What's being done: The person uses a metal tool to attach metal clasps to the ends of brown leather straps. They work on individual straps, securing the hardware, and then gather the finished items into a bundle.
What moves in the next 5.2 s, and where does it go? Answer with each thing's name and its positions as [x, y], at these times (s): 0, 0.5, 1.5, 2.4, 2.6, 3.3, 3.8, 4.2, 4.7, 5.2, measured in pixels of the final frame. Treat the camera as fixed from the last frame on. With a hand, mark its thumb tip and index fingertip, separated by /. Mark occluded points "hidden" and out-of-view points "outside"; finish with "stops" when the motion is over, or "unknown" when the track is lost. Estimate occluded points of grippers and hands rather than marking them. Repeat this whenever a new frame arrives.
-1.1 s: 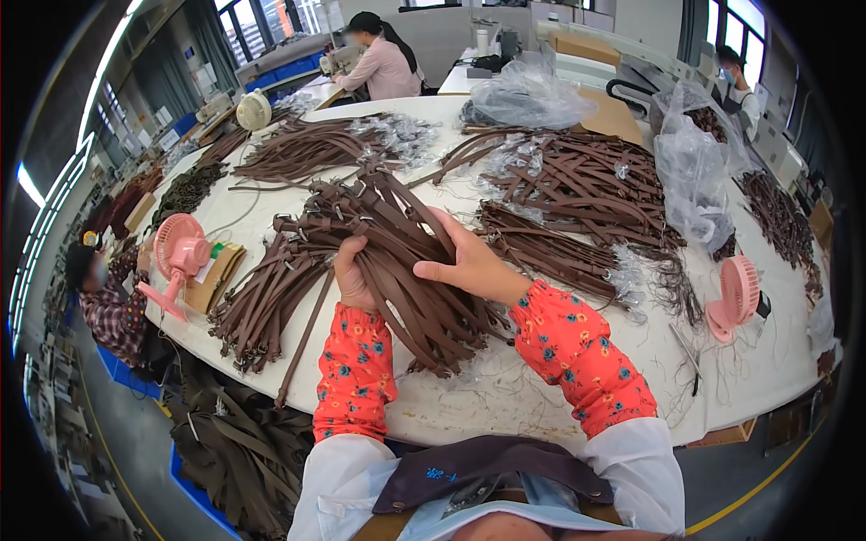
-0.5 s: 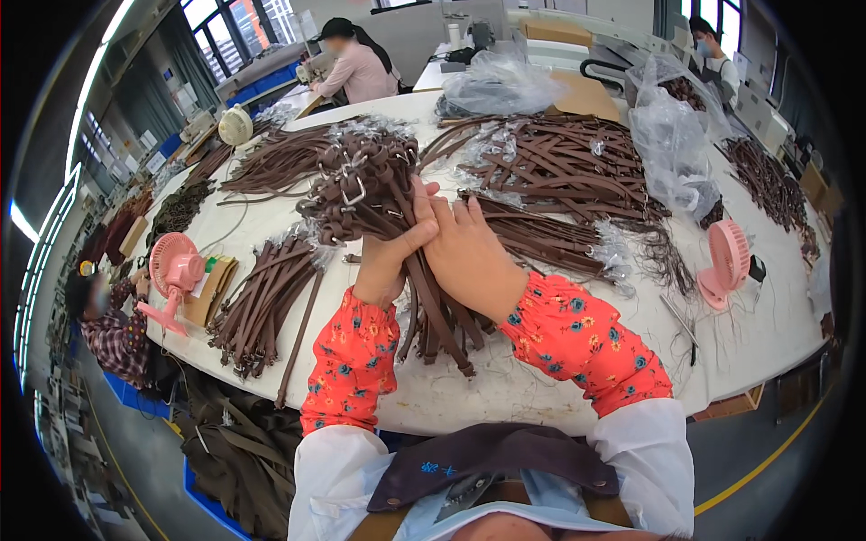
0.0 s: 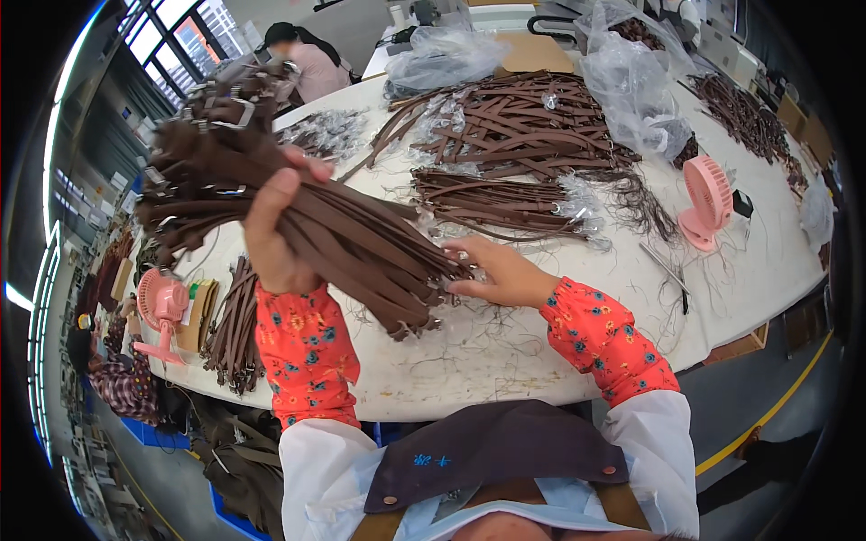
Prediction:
bundle of brown leather straps: [300, 216] [264, 159] [253, 147] [267, 173] [270, 178] [305, 210] [316, 227] [309, 239] [306, 249] [307, 248]
left hand: [283, 177]/[293, 156] [256, 107]/[253, 99] [215, 91]/[206, 97] [205, 108]/[210, 107] [216, 120]/[217, 124] [279, 165]/[276, 164] [295, 187]/[283, 184] [273, 205]/[272, 201] [271, 221]/[272, 213] [277, 222]/[276, 213]
right hand: [457, 279]/[454, 253] [471, 319]/[457, 297] [469, 260]/[476, 282] [485, 294]/[486, 323] [601, 273]/[580, 300] [538, 285]/[538, 300] [506, 283]/[525, 291] [558, 256]/[584, 277] [550, 218]/[549, 253] [459, 300]/[479, 288]

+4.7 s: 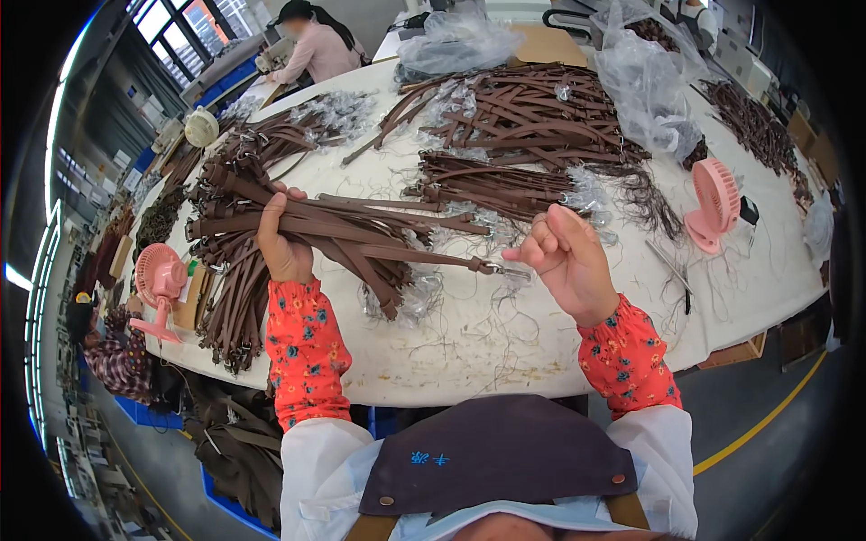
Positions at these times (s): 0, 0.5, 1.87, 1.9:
bundle of brown leather straps: [311, 226] [313, 225] [259, 209] [256, 205]
single brown strap with metal clasp: [386, 253] [384, 263] [506, 251] [506, 251]
left hand: [277, 196]/[278, 188] [284, 197]/[283, 188] [215, 179]/[224, 170] [208, 173]/[220, 162]
right hand: [563, 206]/[559, 241] [465, 285]/[485, 274] [595, 285]/[594, 283] [591, 283]/[588, 279]

